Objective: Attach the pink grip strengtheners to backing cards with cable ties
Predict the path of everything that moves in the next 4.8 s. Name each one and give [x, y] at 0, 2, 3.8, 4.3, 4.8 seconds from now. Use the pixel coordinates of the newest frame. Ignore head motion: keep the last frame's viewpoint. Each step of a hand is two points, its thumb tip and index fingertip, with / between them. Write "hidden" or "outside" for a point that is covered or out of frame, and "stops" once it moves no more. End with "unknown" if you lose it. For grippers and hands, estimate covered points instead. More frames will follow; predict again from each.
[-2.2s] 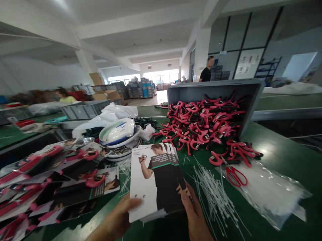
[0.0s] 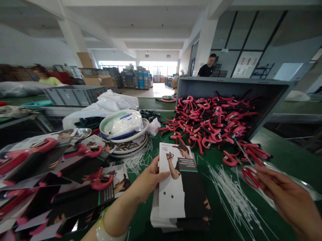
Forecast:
printed backing card: [181, 179] [170, 181] hidden hidden [180, 176]
white cable tie: [243, 153] [154, 183] hidden [143, 168] hidden
left hand: [173, 173]/[169, 155] [165, 171]/[168, 173] unknown
right hand: [253, 174]/[251, 169] [183, 155]/[178, 157] [159, 183]/[156, 182] [164, 168]/[158, 170] [203, 153]/[192, 144]

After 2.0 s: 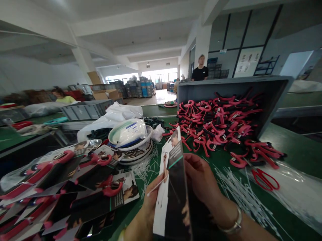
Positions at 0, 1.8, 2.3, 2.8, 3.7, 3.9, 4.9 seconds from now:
printed backing card: [172, 184] hidden hidden [181, 178] [184, 174] [183, 175] [191, 176]
white cable tie: [157, 185] hidden [146, 171] hidden hidden hidden hidden
right hand: [181, 157]/[178, 160] [161, 185]/[159, 185] [165, 171]/[160, 173] [201, 155]/[191, 147] [206, 151]/[203, 150] [231, 173]/[236, 177] [229, 169]/[231, 170]

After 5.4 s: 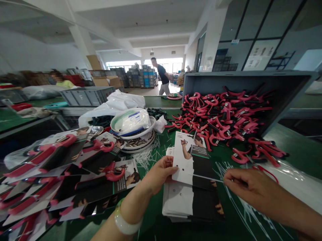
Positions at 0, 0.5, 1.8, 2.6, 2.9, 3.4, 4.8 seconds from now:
printed backing card: [192, 161] [192, 159] [194, 162] [194, 163] [194, 164] [196, 157] [204, 156]
white cable tie: [208, 178] [203, 173] [199, 173] [196, 174] [196, 174] [185, 162] hidden
left hand: [181, 169]/[176, 161] [182, 166]/[176, 158] [182, 168]/[182, 163] [178, 171]/[174, 164] [181, 166]/[177, 168] [185, 160]/[181, 163] [206, 163]/[200, 164]
right hand: [222, 181]/[233, 191] [211, 172]/[218, 183] [201, 163]/[197, 171] [202, 169]/[199, 170] [203, 170]/[199, 172] [196, 177]/[197, 174] [214, 172]/[209, 167]

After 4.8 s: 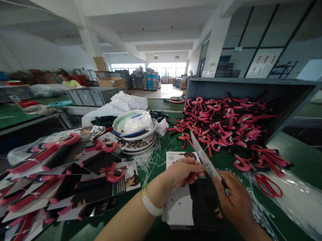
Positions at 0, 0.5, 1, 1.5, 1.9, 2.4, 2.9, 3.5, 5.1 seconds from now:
stack of printed backing cards: [190, 197] [190, 197] [190, 197] [190, 197] [190, 197] [190, 197] [190, 195] [186, 181] [186, 181]
printed backing card: [206, 162] [198, 159] [197, 164] [198, 166] [202, 167] [187, 164] stops
white cable tie: hidden [204, 150] [204, 152] [204, 151] [209, 154] hidden hidden hidden hidden
white cable tie: hidden hidden [198, 167] [201, 169] [204, 164] hidden hidden hidden [163, 158]
left hand: [208, 169]/[202, 170] [202, 161]/[196, 167] [199, 163]/[192, 171] [201, 172]/[194, 175] [196, 169]/[192, 177] [171, 162]/[170, 164] [179, 177]/[170, 159] outside/[159, 182] [175, 169]/[172, 152]
right hand: [215, 178]/[211, 173] [203, 181]/[201, 170] [200, 168]/[196, 171] [205, 161]/[207, 161] [203, 176]/[200, 174] [200, 187]/[198, 173] [204, 185]/[207, 169] outside/[213, 192] [206, 137]/[203, 135]

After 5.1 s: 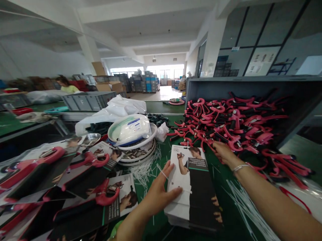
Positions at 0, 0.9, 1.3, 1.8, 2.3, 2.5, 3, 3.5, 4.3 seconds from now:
pink grip strengthener: [206, 143] [183, 179] [186, 177] [190, 179] [189, 179] [188, 179] [189, 180] [190, 182] [191, 187]
left hand: [179, 189]/[174, 165] [172, 199]/[170, 162] [178, 150]/[179, 148] [190, 163]/[191, 162] [189, 162]/[192, 162] [189, 163]/[191, 163] [189, 167]/[192, 167] [189, 170]/[195, 168] [193, 174]/[199, 175]
right hand: [212, 144]/[208, 141] [193, 186]/[190, 178] [194, 177]/[192, 178] [195, 169]/[194, 172] [195, 182]/[187, 177] [191, 175]/[188, 179] [190, 172]/[192, 179] [188, 171]/[193, 178] [189, 172]/[187, 171]

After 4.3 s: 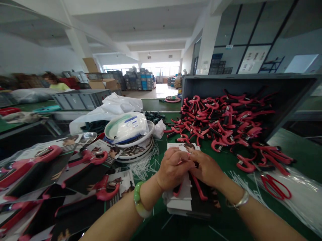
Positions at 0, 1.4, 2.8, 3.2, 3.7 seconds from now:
white cable tie: hidden [182, 177] [186, 182] [180, 176] [186, 172]
left hand: [190, 165]/[195, 166] [174, 180]/[179, 177] [186, 181]/[185, 182] [178, 181]/[179, 181] [181, 184]/[184, 183]
right hand: [186, 165]/[184, 164] [183, 179]/[185, 182] [186, 186]/[188, 186] [211, 174]/[212, 180] [193, 184]/[189, 186]

